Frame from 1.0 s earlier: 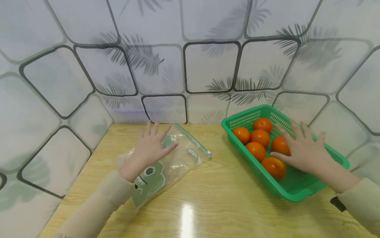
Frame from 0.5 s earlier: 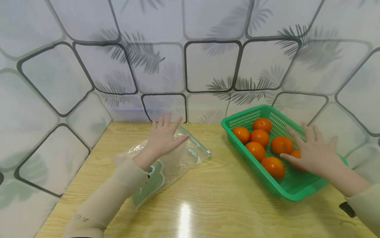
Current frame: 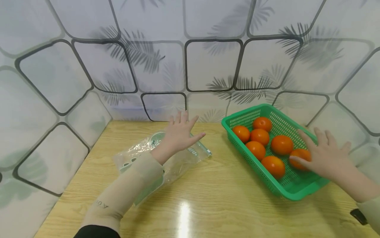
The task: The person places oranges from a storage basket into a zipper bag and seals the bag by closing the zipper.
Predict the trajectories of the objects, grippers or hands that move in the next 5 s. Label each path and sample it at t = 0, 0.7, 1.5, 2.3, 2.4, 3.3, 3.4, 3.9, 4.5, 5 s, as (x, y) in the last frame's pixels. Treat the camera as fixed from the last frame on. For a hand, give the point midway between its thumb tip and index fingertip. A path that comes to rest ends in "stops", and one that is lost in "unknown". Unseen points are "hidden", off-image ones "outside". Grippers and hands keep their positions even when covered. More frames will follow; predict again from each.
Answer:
left hand: (201, 124) (221, 125) (235, 130) (233, 130) (234, 130) (236, 125) (236, 125) (235, 123) (233, 121) (233, 120)
right hand: (294, 141) (308, 147) (318, 151) (321, 155) (321, 156) (320, 163) (320, 165) (317, 168) (312, 177) (312, 177)

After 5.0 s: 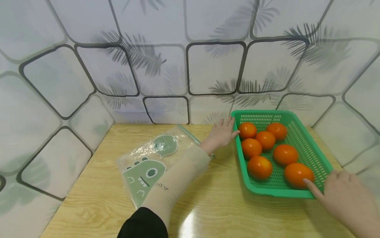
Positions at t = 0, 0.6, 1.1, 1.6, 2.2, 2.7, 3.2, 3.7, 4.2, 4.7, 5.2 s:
left hand: (236, 124) (236, 124) (233, 125) (225, 127) unknown
right hand: (320, 186) (318, 186) (322, 181) (307, 158) (288, 145) (272, 141) (257, 136) (243, 129) (223, 126) (212, 124) (202, 124)

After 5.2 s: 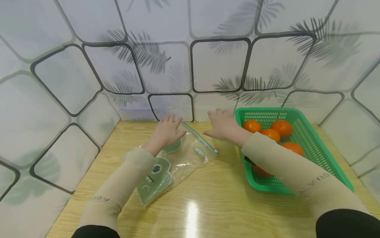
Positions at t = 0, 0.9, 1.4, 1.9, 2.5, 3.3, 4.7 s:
left hand: (184, 124) (186, 127) (187, 131) (188, 137) (188, 142) (192, 136) (199, 126)
right hand: (206, 122) (197, 132) (202, 142) unknown

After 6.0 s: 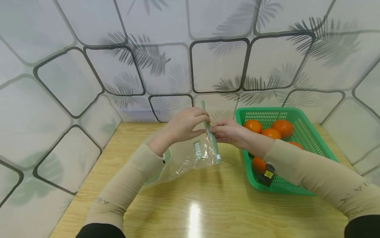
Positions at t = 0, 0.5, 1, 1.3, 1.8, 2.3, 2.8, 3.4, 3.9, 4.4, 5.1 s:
clear zipper bag with dinosaur print: (178, 149) (179, 149) (179, 149) (181, 149) (185, 146) stops
left hand: (207, 126) (204, 124) (205, 129) (204, 127) (204, 121) (198, 118) (195, 117) (195, 116) (197, 117) (202, 119) (202, 120)
right hand: (208, 130) (209, 130) (210, 130) (212, 128) (218, 127) (223, 129) (225, 134) (226, 134) (226, 134) (227, 131) (237, 126)

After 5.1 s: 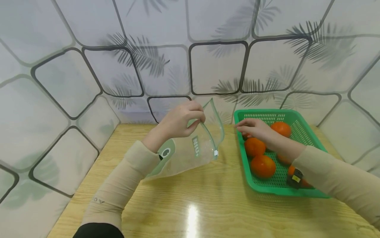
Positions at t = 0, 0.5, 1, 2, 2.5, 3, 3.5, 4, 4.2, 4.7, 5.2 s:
orange: (255, 147) (255, 147) (255, 147) (255, 147) (253, 147) (252, 147) (252, 146) (252, 143) (252, 142) (252, 137) (250, 135)
right hand: (236, 127) (244, 126) (249, 127) (251, 144) (250, 146) (249, 148) (250, 147) (250, 144) (250, 143) (250, 138) (246, 136)

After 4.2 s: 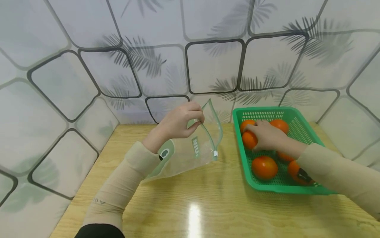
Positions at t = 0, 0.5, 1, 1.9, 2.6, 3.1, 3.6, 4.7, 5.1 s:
orange: (251, 140) (250, 136) (248, 133) (236, 131) (229, 129) (225, 129) (222, 130) (223, 134) (197, 148)
right hand: (249, 141) (248, 136) (244, 135) (234, 132) (227, 131) (222, 131) (219, 132) stops

